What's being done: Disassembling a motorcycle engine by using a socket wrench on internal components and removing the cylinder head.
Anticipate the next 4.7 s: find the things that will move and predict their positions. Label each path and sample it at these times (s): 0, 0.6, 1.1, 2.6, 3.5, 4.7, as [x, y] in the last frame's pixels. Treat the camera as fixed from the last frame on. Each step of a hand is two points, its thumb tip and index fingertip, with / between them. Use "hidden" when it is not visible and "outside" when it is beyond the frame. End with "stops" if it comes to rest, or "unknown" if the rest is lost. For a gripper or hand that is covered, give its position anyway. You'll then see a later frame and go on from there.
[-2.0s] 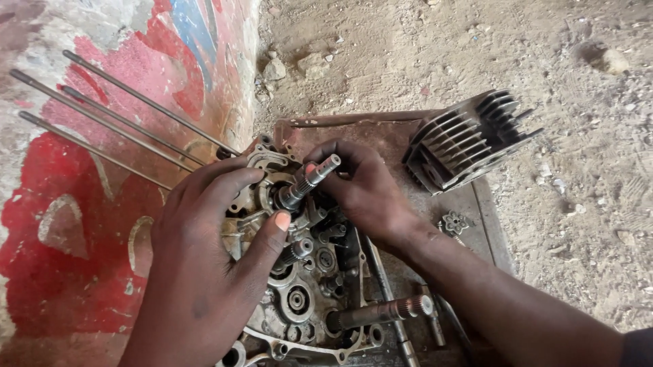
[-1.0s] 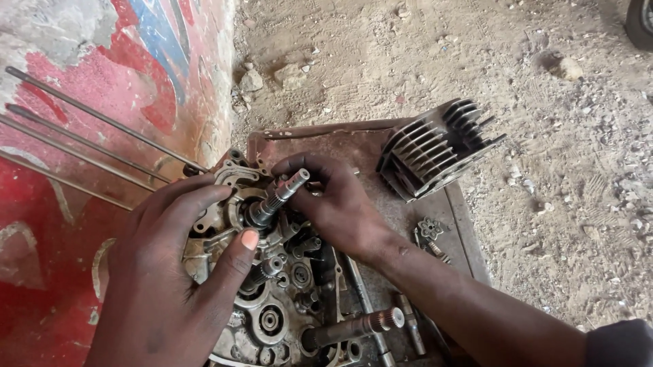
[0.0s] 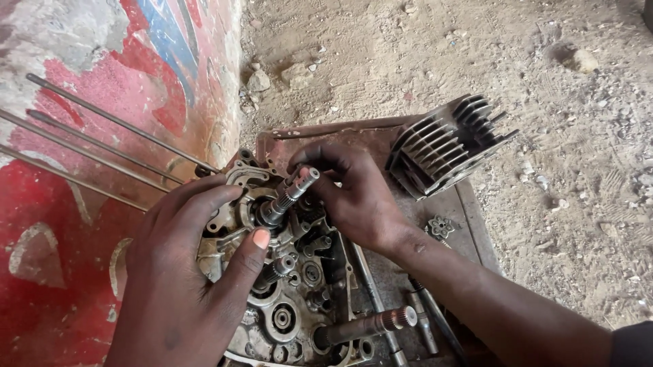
right hand: [303, 173]/[293, 166] [333, 194]/[333, 189] [292, 240]/[311, 163] [291, 237]/[311, 200] [292, 246]/[284, 177] [292, 244]/[274, 179]

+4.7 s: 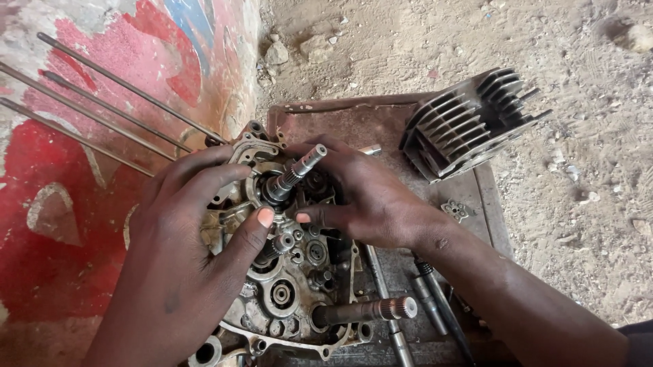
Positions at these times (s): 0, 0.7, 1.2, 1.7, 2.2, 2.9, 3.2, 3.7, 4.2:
right hand: [296, 220]/[281, 154] [297, 223]/[299, 143] [299, 217]/[304, 173] [299, 219]/[311, 170] [301, 216]/[309, 165] [299, 219]/[313, 144] [300, 218]/[297, 169] [300, 218]/[297, 172] [301, 218]/[292, 175]

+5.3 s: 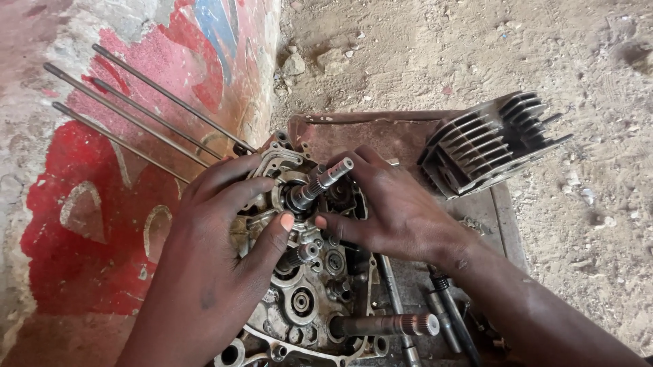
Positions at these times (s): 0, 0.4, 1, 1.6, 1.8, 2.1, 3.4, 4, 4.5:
right hand: [318, 221]/[321, 179] [318, 222]/[323, 176] [319, 221]/[325, 182] [316, 222]/[334, 173] [316, 220]/[340, 168] [315, 220]/[336, 163] [320, 232]/[323, 180] [322, 235]/[318, 183] [325, 236]/[322, 174]

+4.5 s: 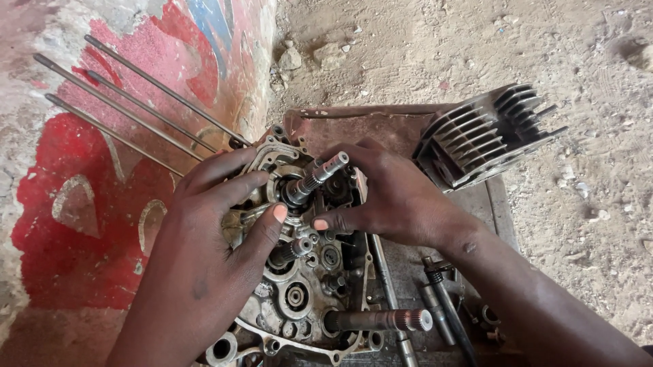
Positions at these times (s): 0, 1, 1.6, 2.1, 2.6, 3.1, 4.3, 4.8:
small black oil pump: [336, 187] [360, 166] [446, 200] [437, 226] [427, 226] [427, 226] [437, 221] [438, 220]
left hand: [279, 207]/[274, 182] [278, 207]/[274, 183] [279, 207]/[273, 183] [280, 209]/[276, 186] [280, 210]/[274, 187] [281, 210]/[275, 189] [279, 211]/[272, 182] [247, 196]/[253, 178]
right hand: [319, 231]/[316, 170] [370, 133]/[358, 168] [432, 199]/[434, 218] [419, 225]/[421, 229] [446, 215]/[432, 192] [453, 233]/[441, 231] [434, 222]/[431, 205] [391, 220]/[394, 205]

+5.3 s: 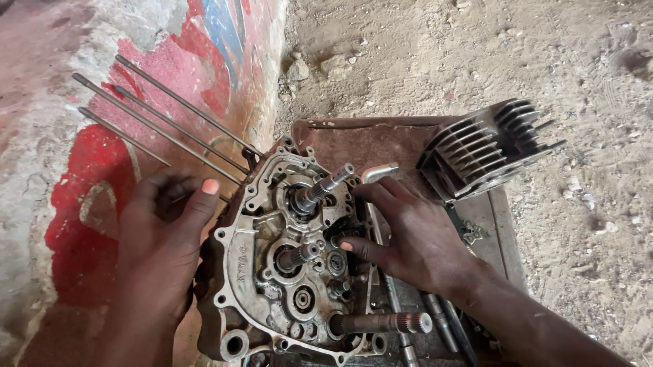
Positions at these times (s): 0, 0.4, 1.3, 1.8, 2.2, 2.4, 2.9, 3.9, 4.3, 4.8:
left hand: [210, 183]/[193, 172] [223, 193]/[208, 176] [229, 204]/[220, 188] [230, 203]/[221, 186] [231, 202]/[220, 186] [230, 203]/[222, 186] [230, 200]/[224, 181] [223, 204]/[234, 156] [214, 183]/[239, 150] [244, 188]/[265, 201]
right hand: [341, 246]/[355, 196] [336, 253]/[349, 175] [335, 251]/[343, 190] [327, 253]/[345, 189] [327, 250]/[344, 187] [329, 254]/[345, 187] [328, 250]/[340, 191] [355, 168]/[362, 180] [366, 188]/[372, 185] [362, 195]/[362, 178]

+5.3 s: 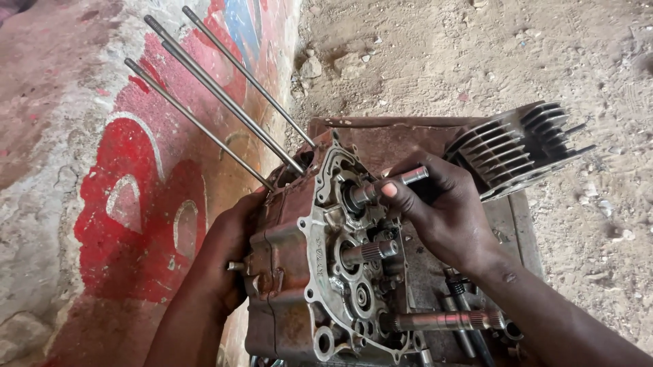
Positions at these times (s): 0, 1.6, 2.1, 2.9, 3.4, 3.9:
engine crankcase with long studs: [320, 248] [310, 248] [306, 247] [290, 255] [334, 272] [334, 272]
finned cylinder barrel with green gasket: hidden hidden hidden hidden outside [434, 206]
left hand: [265, 189]/[290, 199] [250, 199]/[264, 207] [249, 199]/[262, 205] [235, 203]/[253, 218] [295, 208]/[283, 175] [428, 206]/[369, 143]

